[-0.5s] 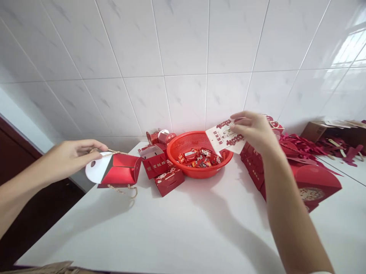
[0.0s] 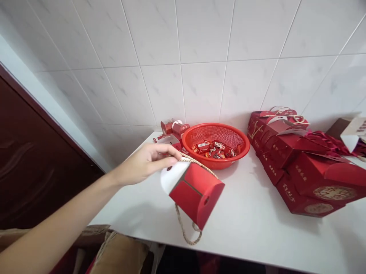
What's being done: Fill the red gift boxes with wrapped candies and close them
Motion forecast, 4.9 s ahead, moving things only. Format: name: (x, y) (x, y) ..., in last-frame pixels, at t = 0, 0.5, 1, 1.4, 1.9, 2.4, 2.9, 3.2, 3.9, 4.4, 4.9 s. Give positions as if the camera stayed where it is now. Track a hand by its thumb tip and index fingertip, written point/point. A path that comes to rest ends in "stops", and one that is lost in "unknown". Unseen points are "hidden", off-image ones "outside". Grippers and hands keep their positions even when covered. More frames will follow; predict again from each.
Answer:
red gift box with tan rope handle: (194, 193) (211, 198) (213, 201) (217, 196) (214, 206) (213, 198) (213, 187) (213, 184) (213, 189) stops
left hand: (181, 160)/(182, 163) (204, 169)/(208, 174) (207, 178)/(212, 176) (203, 174)/(208, 178) (203, 193)/(205, 182) (200, 195)/(212, 171) (197, 180)/(207, 170) (200, 157)/(203, 159) (208, 165)/(212, 157) (218, 148)/(223, 143) (220, 143)/(224, 137)

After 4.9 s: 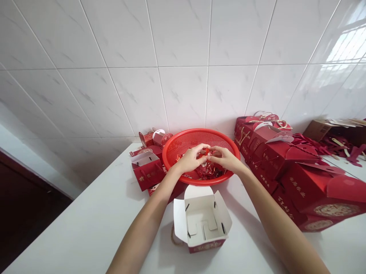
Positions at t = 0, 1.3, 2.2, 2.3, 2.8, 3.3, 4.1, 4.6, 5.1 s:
handful of red wrapped candies: (205, 154) (206, 153) (208, 152) (208, 153) (206, 153) (204, 152) (207, 152) (217, 146) (217, 145)
left hand: (208, 157)/(212, 148) (209, 161)/(206, 153) (208, 155)/(209, 154) (209, 156)/(209, 155) (212, 155)/(206, 160) (205, 157)/(211, 149) (204, 157)/(206, 145) (201, 166)/(208, 164) (197, 177)/(203, 171)
right hand: (206, 157)/(206, 151) (206, 159)/(207, 155) (207, 158)/(210, 155) (207, 158)/(210, 155) (207, 153)/(208, 152) (207, 152)/(210, 151) (205, 155)/(207, 157) (212, 145)/(218, 150) (213, 145)/(218, 148)

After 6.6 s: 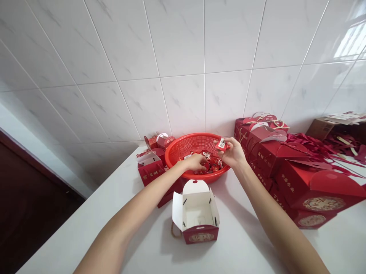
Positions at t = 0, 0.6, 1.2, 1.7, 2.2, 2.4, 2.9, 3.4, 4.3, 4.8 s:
handful of red wrapped candies: (222, 145) (213, 148) (214, 145) (213, 146) (215, 149) (217, 148) (219, 147) (196, 221) stops
left hand: (206, 168)/(207, 166) (204, 152)/(211, 148) (201, 153)/(209, 152) (202, 162)/(208, 159) unknown
right hand: (220, 139)/(221, 140) (210, 143)/(214, 142) (213, 143)/(218, 141) (212, 143)/(217, 142) (213, 139)/(215, 141) (216, 138)/(218, 141) (211, 139)/(215, 139) (186, 185)/(186, 194) (208, 218)/(211, 212) unknown

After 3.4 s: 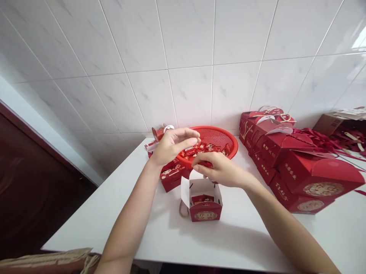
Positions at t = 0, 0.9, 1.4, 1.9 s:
left hand: (199, 140)/(199, 138) (192, 183)/(199, 172) (186, 189)/(200, 177) (197, 189)/(201, 179)
right hand: (196, 168)/(196, 175) (215, 197)/(218, 193) unknown

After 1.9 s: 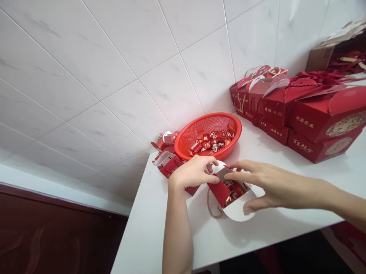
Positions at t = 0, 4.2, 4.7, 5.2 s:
red gift box with tan rope handle: (230, 190) (231, 189) (235, 195) (238, 194)
left hand: (220, 182)/(220, 170) (218, 194)/(217, 171) (219, 191)/(217, 171) (223, 186)/(220, 171)

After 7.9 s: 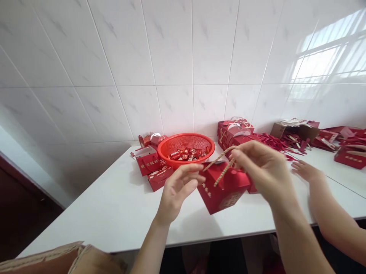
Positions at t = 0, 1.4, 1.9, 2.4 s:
red gift box with tan rope handle: (223, 187) (273, 144) hidden hidden
left hand: (199, 180)/(200, 170) (213, 218)/(213, 224) (211, 221)/(215, 226) (167, 172)/(170, 169)
right hand: (233, 151)/(234, 158) (268, 127)/(272, 127) unknown

